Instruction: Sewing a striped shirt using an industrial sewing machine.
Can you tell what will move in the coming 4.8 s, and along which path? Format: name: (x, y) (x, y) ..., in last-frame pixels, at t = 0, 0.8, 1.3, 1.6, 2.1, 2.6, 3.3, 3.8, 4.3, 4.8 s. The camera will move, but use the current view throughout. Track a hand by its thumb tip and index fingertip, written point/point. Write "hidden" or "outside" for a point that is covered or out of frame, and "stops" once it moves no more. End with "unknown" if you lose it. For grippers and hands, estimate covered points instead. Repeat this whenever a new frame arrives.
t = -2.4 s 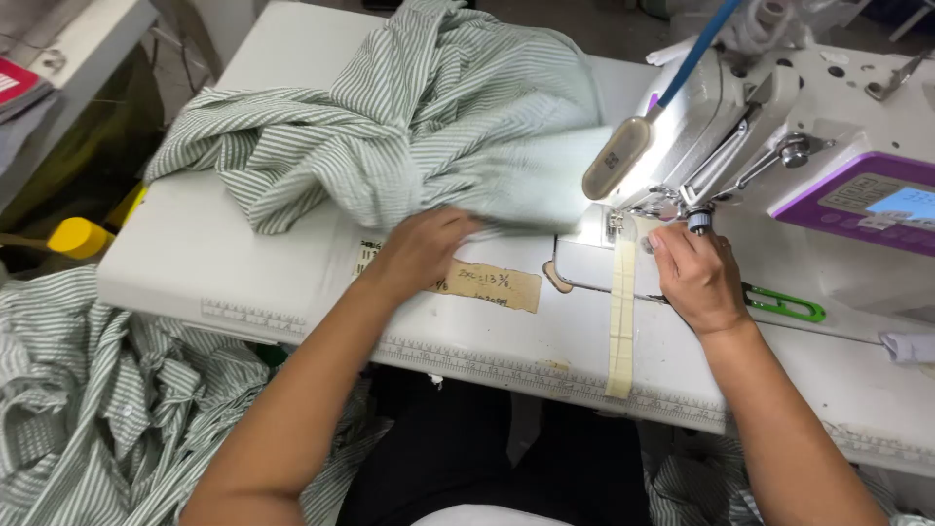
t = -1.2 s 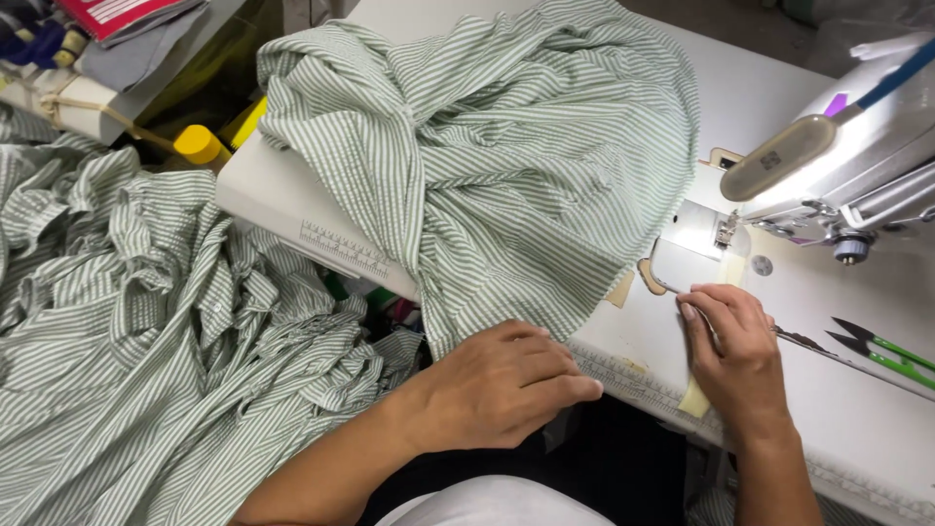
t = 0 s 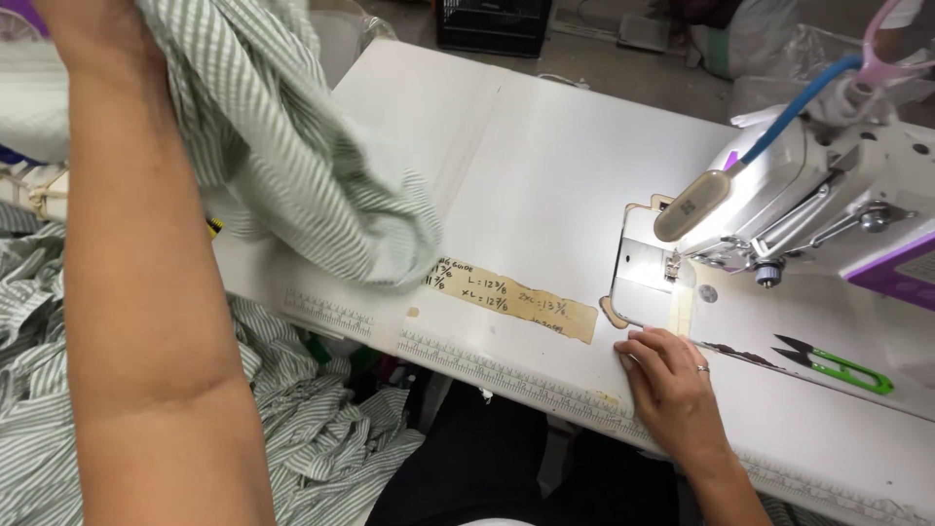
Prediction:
green and white striped shirt: (278, 139) (448, 227) (453, 241) (464, 240) (475, 237) stops
left hand: (271, 57)/(272, 39) (556, 215)/(584, 208) (627, 333)/(642, 294) (667, 352)/(652, 326) (673, 344)/(664, 330) (673, 344)/(664, 332) (678, 341)/(675, 332) (686, 337)/(680, 330) (697, 338)/(698, 313) (694, 326)/(688, 317)
right hand: (625, 362)/(623, 347) (600, 272)/(608, 248) (654, 321)/(655, 328) (687, 355)/(689, 362) (683, 361)/(687, 333) (763, 328)/(738, 326) (744, 322)/(734, 316) (701, 341)/(696, 334) (692, 337)/(683, 334) (683, 347)/(678, 348)

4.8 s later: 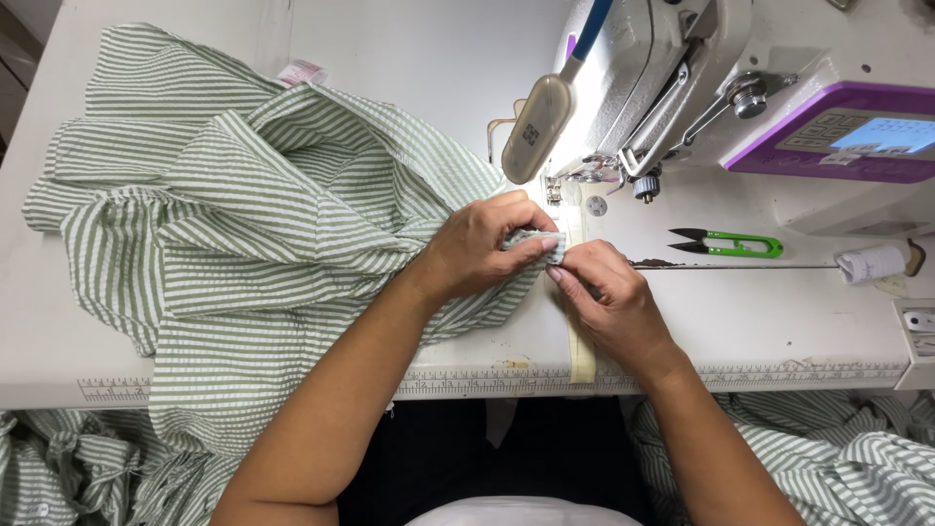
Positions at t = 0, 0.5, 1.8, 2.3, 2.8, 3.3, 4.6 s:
left hand: (555, 245)/(549, 235) (548, 237)/(541, 230) (547, 239)/(542, 232) (545, 242)/(543, 235) (545, 239)/(542, 233) (539, 232)/(536, 229) (559, 268)/(553, 261)
right hand: (554, 268)/(551, 269) (546, 252)/(548, 264) (551, 263)/(546, 259) (560, 271)/(564, 270) (556, 279)/(552, 284) (542, 275)/(572, 241) (565, 258)/(579, 270)

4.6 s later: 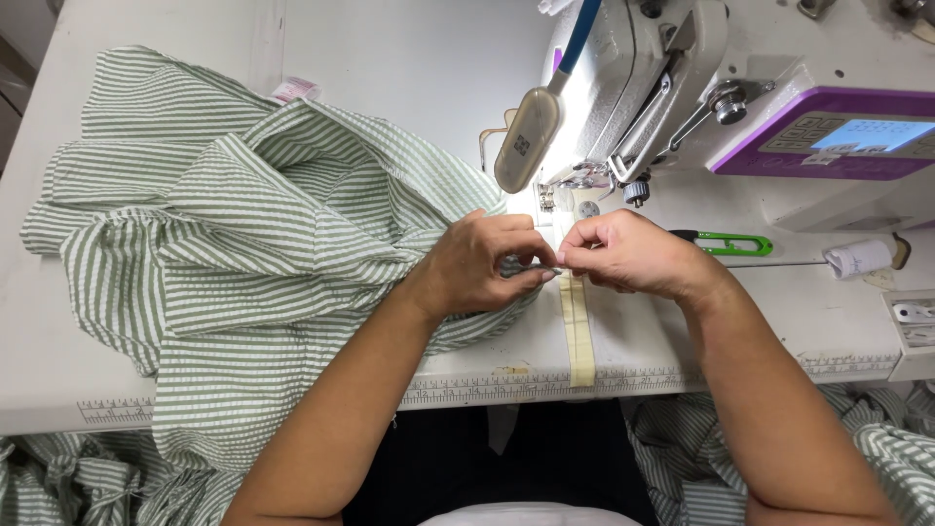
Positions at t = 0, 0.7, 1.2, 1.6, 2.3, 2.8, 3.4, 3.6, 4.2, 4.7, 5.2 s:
green and white striped shirt: (269, 240) (274, 243) (271, 240) (269, 237) (271, 241) (272, 243) (272, 239) (268, 235) (280, 224) (278, 207) (278, 201)
left hand: (552, 272)/(545, 266) (554, 275)/(541, 262) (556, 276)/(545, 261) (556, 260)/(550, 247) (542, 247)/(540, 240) (554, 273)/(548, 265) (559, 272)/(546, 263) (529, 295)/(546, 244) (515, 274)/(528, 262) (512, 263)/(528, 248) (497, 248)/(530, 228)
right hand: (558, 261)/(572, 273) (578, 261)/(578, 285) (569, 284)/(563, 266) (561, 273)/(566, 254) (556, 269)/(552, 267) (562, 262)/(567, 269) (560, 262)/(560, 274) (562, 255)/(562, 265) (545, 236)/(544, 231) (550, 257)/(544, 241) (551, 255)/(541, 231)

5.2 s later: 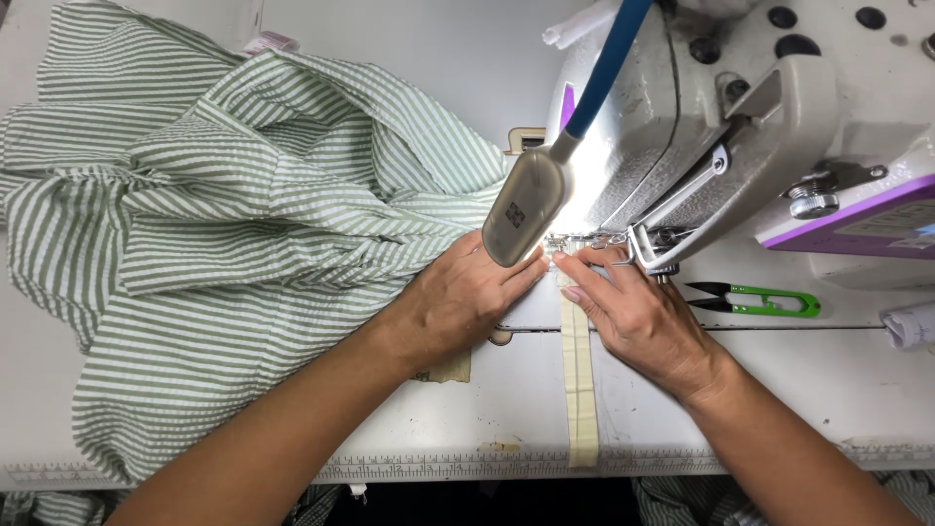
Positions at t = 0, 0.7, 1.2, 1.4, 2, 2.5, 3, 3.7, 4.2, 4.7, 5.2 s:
green and white striped shirt: (234, 219) (249, 211) (245, 210) (242, 208) (245, 195) (234, 191) (179, 228) (191, 198) (43, 326) (176, 384) (237, 330)
left hand: (504, 279)/(547, 258) (505, 266)/(548, 246) (509, 259)/(537, 249) (520, 258)/(523, 255) (523, 252)/(513, 255) (532, 248)/(539, 237) (437, 246)/(385, 156) (133, 221)/(98, 194) outside outside outside
right hand: (569, 293)/(560, 261) (567, 290)/(556, 256) (565, 292)/(553, 260) (564, 293)/(556, 265) (564, 296)/(561, 264) (571, 293)/(567, 271) (573, 302)/(570, 291) (574, 293)/(569, 284) (583, 291)/(579, 282) (582, 301)/(580, 287) (462, 439)/(455, 349)

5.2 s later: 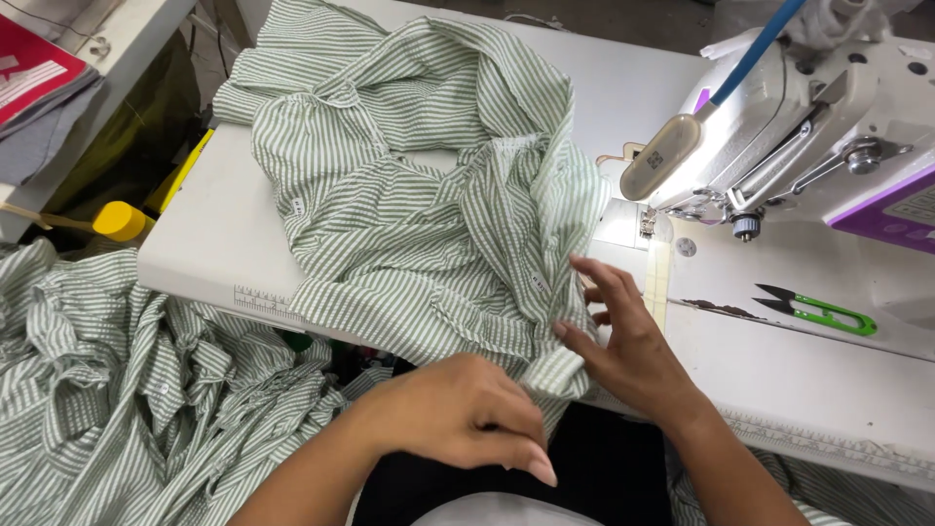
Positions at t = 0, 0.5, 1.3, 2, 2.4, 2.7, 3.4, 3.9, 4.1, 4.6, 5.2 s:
green and white striped shirt: (427, 212) (438, 216) (441, 254) (433, 236) (439, 221) (439, 220) (440, 223) (434, 224) (431, 225) stops
left hand: (547, 474)/(536, 469) (507, 182)/(500, 166) (565, 321)/(575, 283) (660, 406)/(655, 305) (628, 339)/(648, 310) (640, 336)/(659, 308) (627, 331)/(652, 324) (632, 317)/(633, 313) (639, 318)/(633, 318) (646, 321)/(636, 316) (641, 326)/(632, 310)
right hand: (558, 333)/(571, 261) (609, 339)/(618, 295) (730, 329)/(724, 350) (655, 335)/(666, 312) (651, 348)/(669, 321) (651, 353)/(666, 331) (645, 356)/(647, 330) (627, 352)/(658, 321) (650, 337)/(658, 321) (643, 341)/(642, 326) (647, 335)/(643, 331)

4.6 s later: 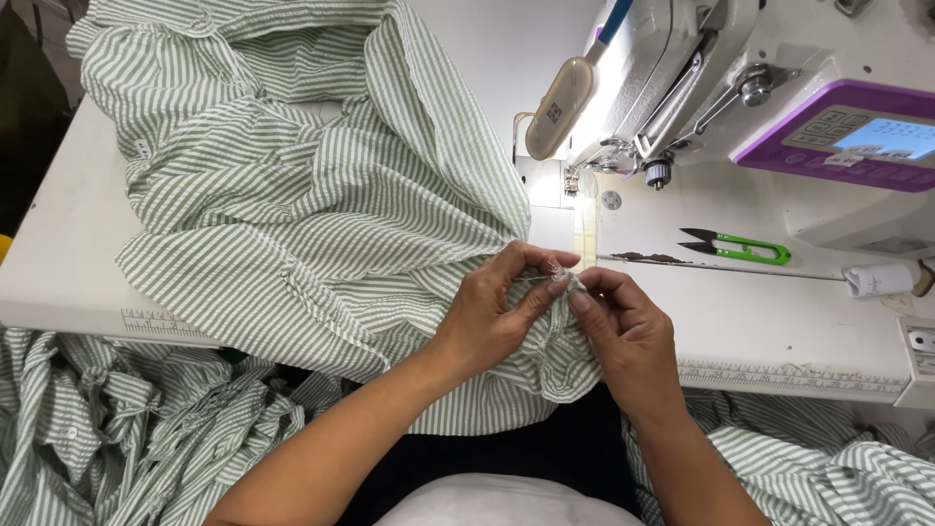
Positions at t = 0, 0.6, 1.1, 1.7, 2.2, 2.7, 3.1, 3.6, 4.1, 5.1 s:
left hand: (571, 279)/(562, 276) (568, 286)/(560, 269) (556, 288)/(554, 281) (557, 290)/(556, 276) (545, 288)/(550, 285) (544, 289)/(556, 282) (561, 338)/(554, 285) (537, 296)/(542, 291) stops
right hand: (578, 298)/(576, 284) (579, 293)/(576, 289) (566, 310)/(573, 291) (569, 300)/(571, 290) (588, 282)/(567, 280) (569, 304)/(569, 281) (570, 299)/(571, 281) (569, 303)/(558, 297) stops

